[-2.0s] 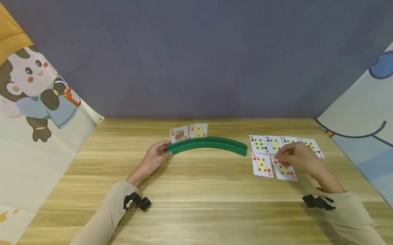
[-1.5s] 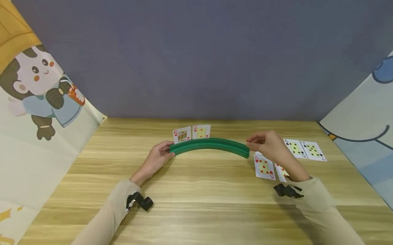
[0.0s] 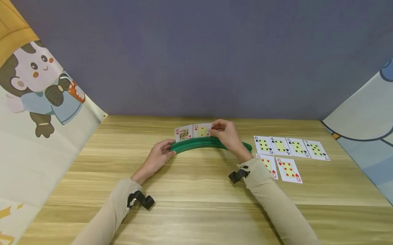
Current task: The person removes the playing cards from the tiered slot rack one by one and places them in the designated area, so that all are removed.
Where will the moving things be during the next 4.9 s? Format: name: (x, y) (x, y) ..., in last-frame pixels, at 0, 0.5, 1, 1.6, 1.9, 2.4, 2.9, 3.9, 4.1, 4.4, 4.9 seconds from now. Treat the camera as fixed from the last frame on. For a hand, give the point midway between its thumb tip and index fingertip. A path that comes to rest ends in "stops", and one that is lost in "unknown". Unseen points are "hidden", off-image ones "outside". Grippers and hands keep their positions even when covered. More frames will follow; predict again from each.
two of diamonds playing card: (203, 131) (203, 131) (203, 131) (204, 127) (206, 127) (208, 126) (221, 124) (269, 134) (278, 135) (287, 143) (299, 148)
right hand: (211, 129) (210, 131) (211, 131) (213, 128) (214, 128) (218, 127) (230, 126) (280, 135) (290, 136) (300, 143) (313, 148)

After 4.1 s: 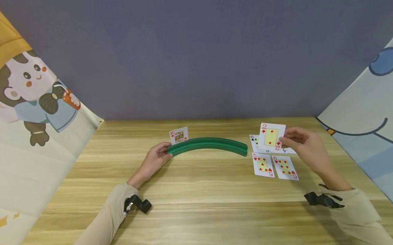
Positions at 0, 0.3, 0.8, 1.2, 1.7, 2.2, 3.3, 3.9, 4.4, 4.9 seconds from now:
two of diamonds playing card: (271, 137) (280, 145) (293, 150) (301, 155) (307, 163) (306, 173) (307, 177) (306, 184) stops
right hand: (284, 138) (294, 144) (308, 149) (315, 156) (321, 161) (319, 175) (320, 178) (289, 166) (236, 160) (201, 144)

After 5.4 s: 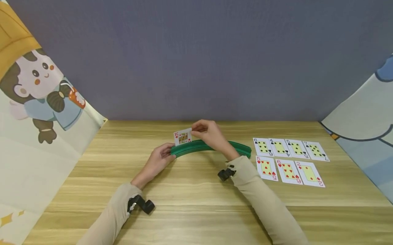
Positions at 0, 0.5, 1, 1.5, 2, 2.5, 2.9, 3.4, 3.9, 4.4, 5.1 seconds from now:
king of diamonds playing card: (183, 137) (183, 138) (183, 138) (183, 138) (185, 135) (202, 129) (212, 129) (226, 131) (241, 134) (257, 137) (284, 142)
right hand: (192, 131) (189, 137) (189, 137) (190, 137) (194, 135) (211, 130) (222, 131) (237, 133) (253, 136) (270, 140) (298, 147)

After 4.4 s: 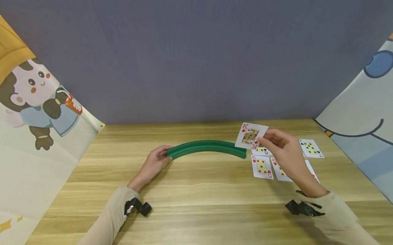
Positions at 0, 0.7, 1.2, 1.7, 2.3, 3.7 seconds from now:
king of diamonds playing card: (251, 136) (278, 140) (298, 142) (310, 149) (315, 158) hidden
right hand: (262, 139) (290, 145) (311, 147) (324, 152) (327, 159) unknown

